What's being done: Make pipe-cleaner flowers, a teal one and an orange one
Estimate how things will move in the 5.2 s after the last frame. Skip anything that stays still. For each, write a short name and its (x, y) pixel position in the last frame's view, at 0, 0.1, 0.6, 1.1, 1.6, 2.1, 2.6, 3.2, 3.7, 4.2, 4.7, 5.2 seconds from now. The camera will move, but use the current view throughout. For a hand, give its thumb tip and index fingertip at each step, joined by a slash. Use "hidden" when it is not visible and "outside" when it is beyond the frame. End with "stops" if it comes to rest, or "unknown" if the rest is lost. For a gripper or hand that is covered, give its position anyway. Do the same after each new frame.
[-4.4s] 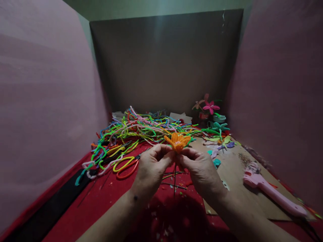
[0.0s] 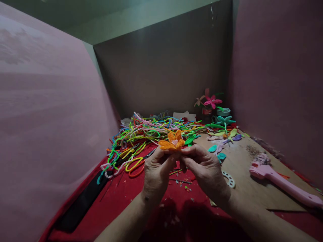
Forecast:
orange pipe-cleaner flower: (173, 143) (172, 143) (172, 143) (174, 142) (172, 141) (161, 130) (171, 143) (169, 143) (174, 145) (175, 148) (176, 148) (182, 150)
tape roll with white perforated core: (227, 179) (227, 179) (227, 179) (227, 179) (227, 179) (227, 179) (222, 173) (187, 157) (195, 168) (199, 176) (195, 165) hidden
left hand: (178, 155)/(178, 156) (178, 154)/(178, 156) (180, 152)/(180, 156) (184, 154)/(184, 153) (182, 151)/(183, 157) (166, 137)/(170, 138) (175, 150)/(177, 150) (174, 150)/(175, 149) (177, 154)/(180, 155) (177, 158)/(181, 160) (181, 155)/(184, 160) (186, 161)/(185, 165)
right hand: (182, 158)/(184, 156) (182, 158)/(183, 155) (183, 157)/(182, 156) (181, 156)/(185, 156) (178, 156)/(185, 152) (216, 167)/(213, 162) (220, 175)/(214, 156) (182, 155)/(182, 144) (187, 161)/(186, 167) (187, 166)/(184, 171) (186, 156)/(187, 163) (182, 159)/(182, 163)

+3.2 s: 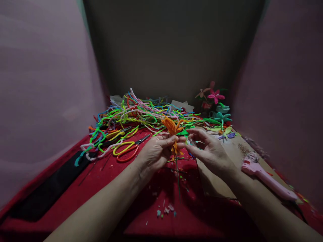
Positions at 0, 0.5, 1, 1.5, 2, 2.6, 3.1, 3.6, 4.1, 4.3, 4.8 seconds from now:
orange pipe-cleaner flower: (173, 130) (179, 133) (181, 136) (182, 137) (187, 140) (187, 140) (189, 144) (193, 138) stops
tape roll with white perforated core: (191, 147) (198, 160) (203, 169) (202, 158) hidden hidden (199, 169) (200, 164) (198, 163) stops
left hand: (177, 139)/(180, 137) (184, 143)/(185, 144) (184, 147)/(187, 150) (186, 145)/(187, 150) (191, 152)/(187, 156) (189, 150)/(185, 156) (189, 156)/(189, 160) (193, 156)/(185, 140) (187, 154)/(190, 147) (186, 152)/(190, 150) (187, 150)/(189, 151)
right hand: (186, 145)/(186, 134) (190, 152)/(188, 157) (191, 157)/(187, 162) (194, 147)/(193, 154) (187, 149)/(185, 153) (186, 149)/(181, 155) (186, 155)/(183, 154) (190, 146)/(187, 145) (190, 145)/(189, 145) (191, 145)/(190, 145) (189, 145)/(187, 145)

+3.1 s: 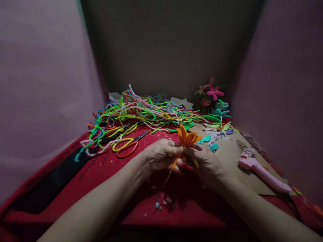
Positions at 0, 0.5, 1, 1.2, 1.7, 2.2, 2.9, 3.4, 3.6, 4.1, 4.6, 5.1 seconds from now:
orange pipe-cleaner flower: (186, 139) (191, 134) (191, 133) (192, 134) (192, 134) (191, 132) (192, 136) (194, 140) (192, 139) (192, 132) (190, 131) (193, 136)
tape roll with white perforated core: (196, 163) (197, 158) (195, 157) (194, 156) (194, 157) (193, 156) (196, 159) (198, 161) (199, 162) (196, 156) (199, 157) (203, 157)
left hand: (186, 151)/(186, 154) (190, 150)/(183, 135) (185, 149)/(187, 142) (184, 147)/(188, 145) (184, 145)/(187, 146) (186, 140)/(184, 144) (187, 146)/(184, 150) (189, 150)/(185, 155) (188, 149)/(189, 155) (191, 143)/(188, 152) (186, 138)/(183, 150) (188, 145)/(184, 159)
right hand: (183, 149)/(180, 148) (187, 141)/(185, 140) (187, 140)/(187, 140) (188, 140)/(188, 140) (187, 141)/(185, 141) (187, 141)/(184, 139) (190, 147)/(188, 147) (190, 151)/(189, 148) (189, 149)/(188, 147) (190, 142)/(186, 141) (188, 144)/(185, 137) (192, 147)/(191, 150)

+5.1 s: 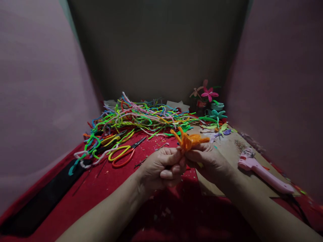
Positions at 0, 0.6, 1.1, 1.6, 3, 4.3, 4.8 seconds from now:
orange pipe-cleaner flower: (187, 142) (187, 138) (187, 136) (186, 136) (193, 138) stops
tape roll with white perforated core: (199, 164) (199, 162) (198, 161) (194, 160) (195, 161) hidden hidden
left hand: (182, 152)/(180, 167) (183, 149)/(177, 162) (183, 150)/(181, 160) (185, 150)/(182, 160) (187, 154)/(187, 161) (184, 151)/(184, 165) (189, 156)/(185, 162)
right hand: (187, 154)/(186, 157) (185, 148)/(183, 142) (187, 149)/(183, 148) (185, 146)/(186, 148) (187, 147)/(188, 151) (190, 149)/(189, 152) (186, 148)/(184, 150)

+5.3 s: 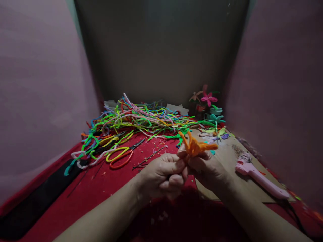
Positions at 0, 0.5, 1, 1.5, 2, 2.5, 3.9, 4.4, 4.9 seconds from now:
orange pipe-cleaner flower: (194, 147) (191, 142) (193, 142) (190, 140) (191, 141) (190, 141) (190, 141) (191, 141) (192, 137)
left hand: (185, 159)/(185, 174) (183, 155)/(184, 162) (182, 155)/(182, 172) (182, 150)/(181, 166) (184, 151)/(181, 166) (184, 154)/(185, 166) (186, 154)/(186, 166) (184, 151)/(184, 163) (173, 144)/(171, 131)
right hand: (188, 158)/(181, 157) (182, 154)/(179, 148) (185, 155)/(184, 167) (187, 153)/(184, 154) (188, 152)/(191, 156) (188, 153)/(190, 162) (187, 150)/(184, 153) (184, 152)/(179, 153) (185, 145)/(180, 145)

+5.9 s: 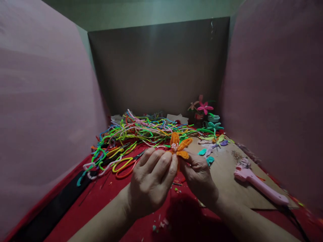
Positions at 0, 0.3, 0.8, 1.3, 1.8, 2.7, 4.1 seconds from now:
orange pipe-cleaner flower: (177, 147) (181, 145) (179, 162) (180, 169) (183, 165) (188, 160) (186, 142)
left hand: (171, 169)/(180, 161) (176, 160)/(183, 152) (185, 147)/(186, 140) (195, 151)/(187, 155) (175, 142)/(174, 150) (195, 180)/(202, 151) (181, 152)/(182, 158)
right hand: (176, 159)/(170, 163) (179, 159)/(173, 165) (179, 166)/(177, 176) (182, 170)/(185, 185) (184, 169)/(181, 176) (182, 167)/(182, 184) (182, 149)/(178, 148)

